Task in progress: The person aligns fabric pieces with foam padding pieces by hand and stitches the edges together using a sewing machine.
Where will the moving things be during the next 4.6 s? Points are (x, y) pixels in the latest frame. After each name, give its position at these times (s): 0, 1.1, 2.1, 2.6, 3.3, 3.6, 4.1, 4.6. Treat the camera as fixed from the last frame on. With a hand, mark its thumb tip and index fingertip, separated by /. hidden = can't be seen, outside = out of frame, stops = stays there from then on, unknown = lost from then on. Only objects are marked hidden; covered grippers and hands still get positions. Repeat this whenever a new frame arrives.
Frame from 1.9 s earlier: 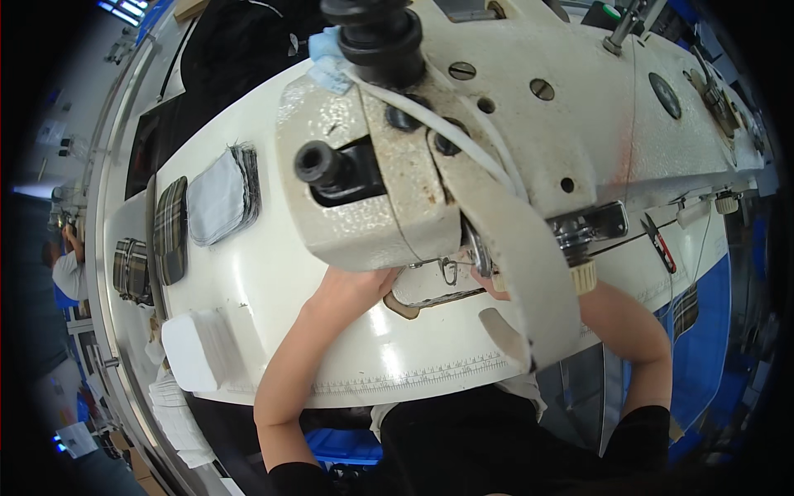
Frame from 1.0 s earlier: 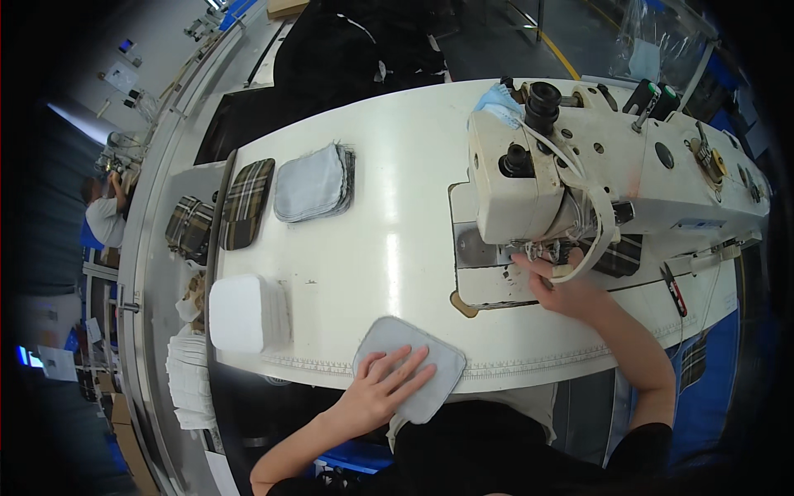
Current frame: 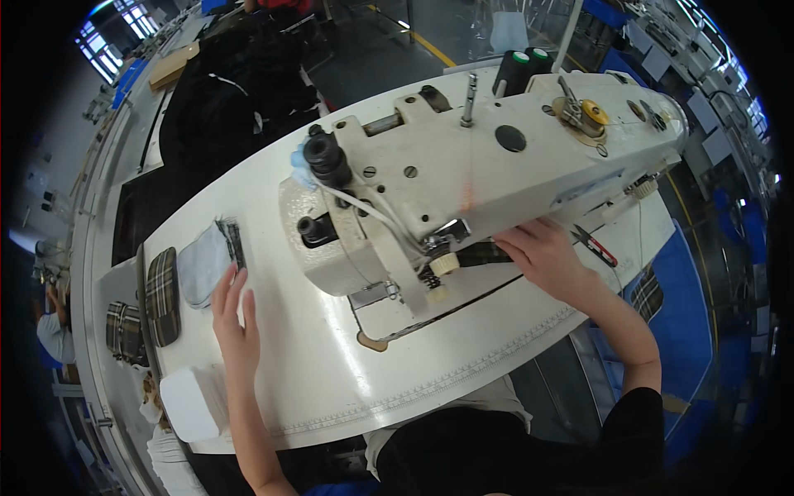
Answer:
dark plaid fabric piece: (491, 250) (386, 342) (384, 332) (393, 320) (393, 320) (393, 320) (401, 314) (425, 380)
thin white foam padding sheet: (189, 404) (189, 404) (193, 400) (193, 397) (317, 398) (358, 373) (372, 354) (375, 356)
left hand: (249, 295)/(240, 271) (367, 376)/(364, 339) (213, 416)/(207, 409) (170, 412)/(168, 404) (319, 375)/(312, 354) (350, 337)/(350, 335) (373, 319)/(367, 309) (375, 317)/(367, 307)
right hand: (504, 253)/(496, 239) (435, 372)/(426, 358) (382, 390)/(356, 377) (254, 426)/(216, 410) (341, 387)/(327, 388) (411, 386)/(381, 352) (426, 354)/(410, 340) (430, 356)/(411, 337)

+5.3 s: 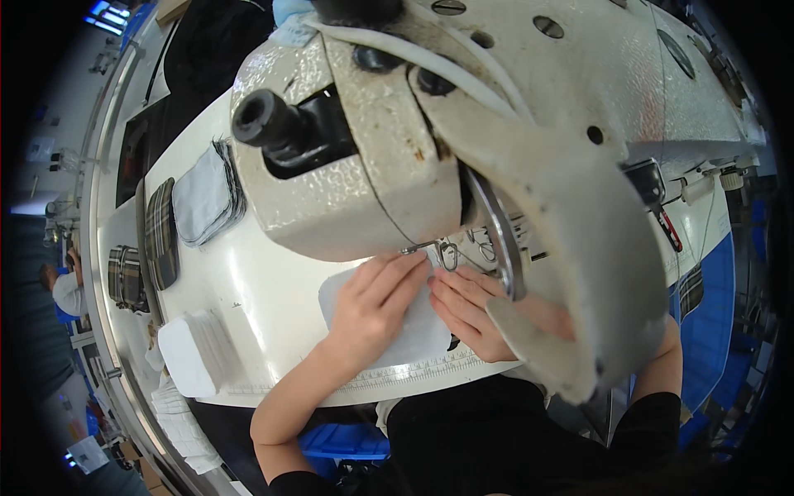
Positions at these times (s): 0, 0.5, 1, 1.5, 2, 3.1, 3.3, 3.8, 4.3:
dark plaid fabric piece: (452, 341) (441, 302) (444, 295) hidden hidden hidden hidden hidden hidden
thin white foam padding sheet: (388, 310) (391, 288) (382, 274) (378, 275) (355, 282) (402, 300) (405, 300) (393, 276) (394, 276)
left hand: (412, 290)/(416, 268) (397, 273)/(401, 248) (424, 300)/(422, 255) (418, 311)/(428, 292) (386, 315)/(416, 299) (410, 262)/(402, 252) (419, 264)/(400, 252) (343, 302)/(358, 300) (371, 307)/(382, 294)
right hand: (465, 321)/(445, 293) (459, 279)/(439, 253) (455, 275)/(434, 247) (477, 318)/(459, 300) (474, 305)/(465, 291) (477, 248)/(478, 246) (477, 249)/(477, 247) (479, 273)/(461, 255) (478, 276)/(454, 264)

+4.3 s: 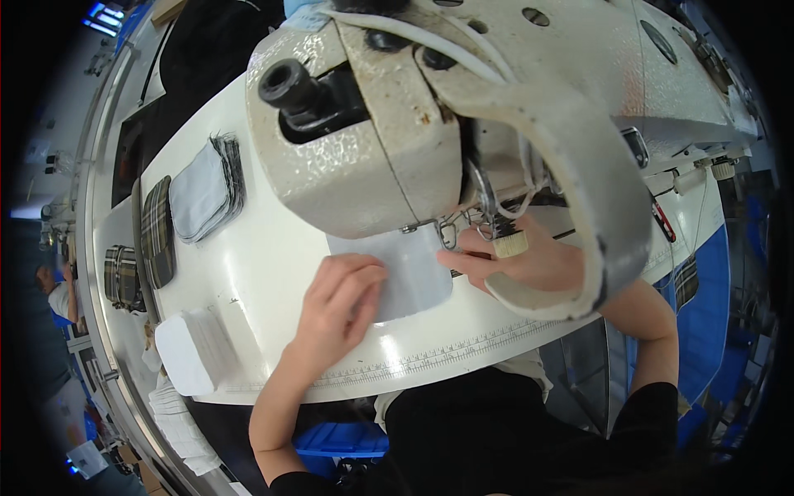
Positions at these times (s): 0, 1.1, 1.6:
left hand: (371, 300)/(383, 285) (377, 265)/(395, 235) (409, 276)/(421, 249)
right hand: (478, 268)/(454, 255) (479, 242)/(480, 240) (477, 246)/(482, 241)

